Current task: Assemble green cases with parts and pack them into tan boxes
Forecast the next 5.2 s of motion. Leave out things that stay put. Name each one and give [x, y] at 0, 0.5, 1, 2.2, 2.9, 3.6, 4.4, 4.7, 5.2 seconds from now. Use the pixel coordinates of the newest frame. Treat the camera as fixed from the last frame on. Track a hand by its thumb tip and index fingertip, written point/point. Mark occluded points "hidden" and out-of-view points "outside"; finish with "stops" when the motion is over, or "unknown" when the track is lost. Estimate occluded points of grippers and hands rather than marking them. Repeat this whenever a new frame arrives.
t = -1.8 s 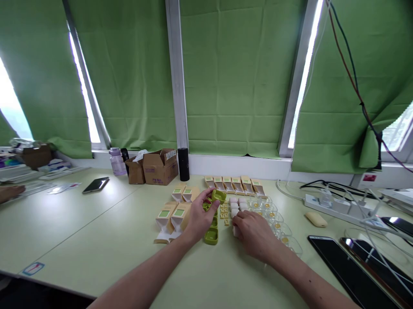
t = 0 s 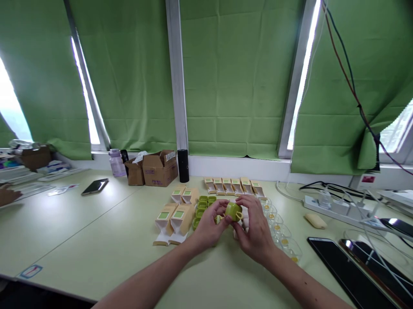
small yellow clip: [239, 215] [226, 210] [225, 211] [226, 215] [226, 216] [226, 212] [225, 210] [223, 211] [223, 216]
left hand: [233, 217]/[232, 205] [228, 214]/[230, 205] [226, 214]/[227, 211] [224, 215]/[225, 218] [224, 216]/[225, 220] [227, 217]/[226, 211] [227, 218]/[228, 200] [230, 219]/[231, 203] [229, 222]/[234, 205]
right hand: [235, 218]/[236, 205] [236, 219]/[235, 205] [237, 221]/[233, 205] [235, 224]/[229, 207] [234, 225]/[229, 208] [235, 222]/[229, 206] [236, 217]/[232, 200] [238, 216]/[231, 203] [240, 216]/[230, 212]

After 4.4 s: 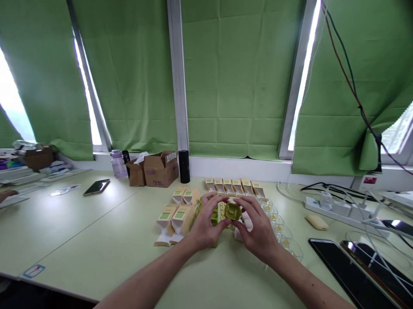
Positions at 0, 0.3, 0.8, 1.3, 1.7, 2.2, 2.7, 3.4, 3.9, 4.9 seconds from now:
green case shell: [233, 211] [232, 211] [231, 215] [232, 218] [233, 217] [233, 216] [234, 215] [232, 213] [232, 213] [216, 198]
left hand: [228, 219]/[229, 201] [231, 219]/[231, 203] [230, 222]/[235, 206] [228, 221]/[236, 208] [227, 221]/[235, 209] [226, 219]/[235, 207] [225, 219]/[234, 206] [224, 217]/[233, 205] [224, 217]/[232, 205] [214, 204]/[214, 190]
right hand: [237, 217]/[233, 200] [239, 217]/[232, 204] [241, 216]/[231, 212] [241, 215]/[233, 215] [240, 214]/[235, 219] [240, 214]/[235, 222] [240, 215]/[236, 222] [239, 215]/[235, 223] [239, 216]/[235, 223] [227, 223]/[224, 227]

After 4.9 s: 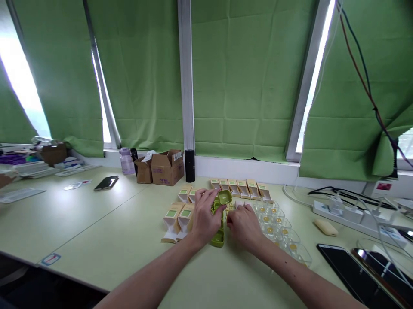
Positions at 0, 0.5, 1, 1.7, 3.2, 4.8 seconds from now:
green case shell: [224, 197] [224, 197] [221, 193] [220, 194] [204, 236] [204, 235]
left hand: [221, 203]/[222, 189] [221, 203]/[221, 188] [220, 196]/[218, 195] [217, 194]/[219, 196] [201, 239]/[199, 250] [163, 183]/[164, 195]
right hand: [233, 222]/[231, 226] [232, 223]/[230, 224] [227, 260]/[227, 264] [226, 269]/[229, 272] [226, 269]/[229, 272] [344, 275]/[352, 261]

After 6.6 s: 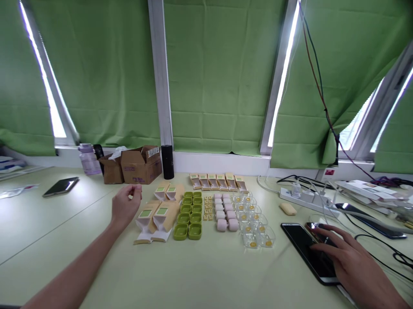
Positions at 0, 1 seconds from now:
right hand: [328, 253]/[310, 247] [316, 236]/[298, 228]

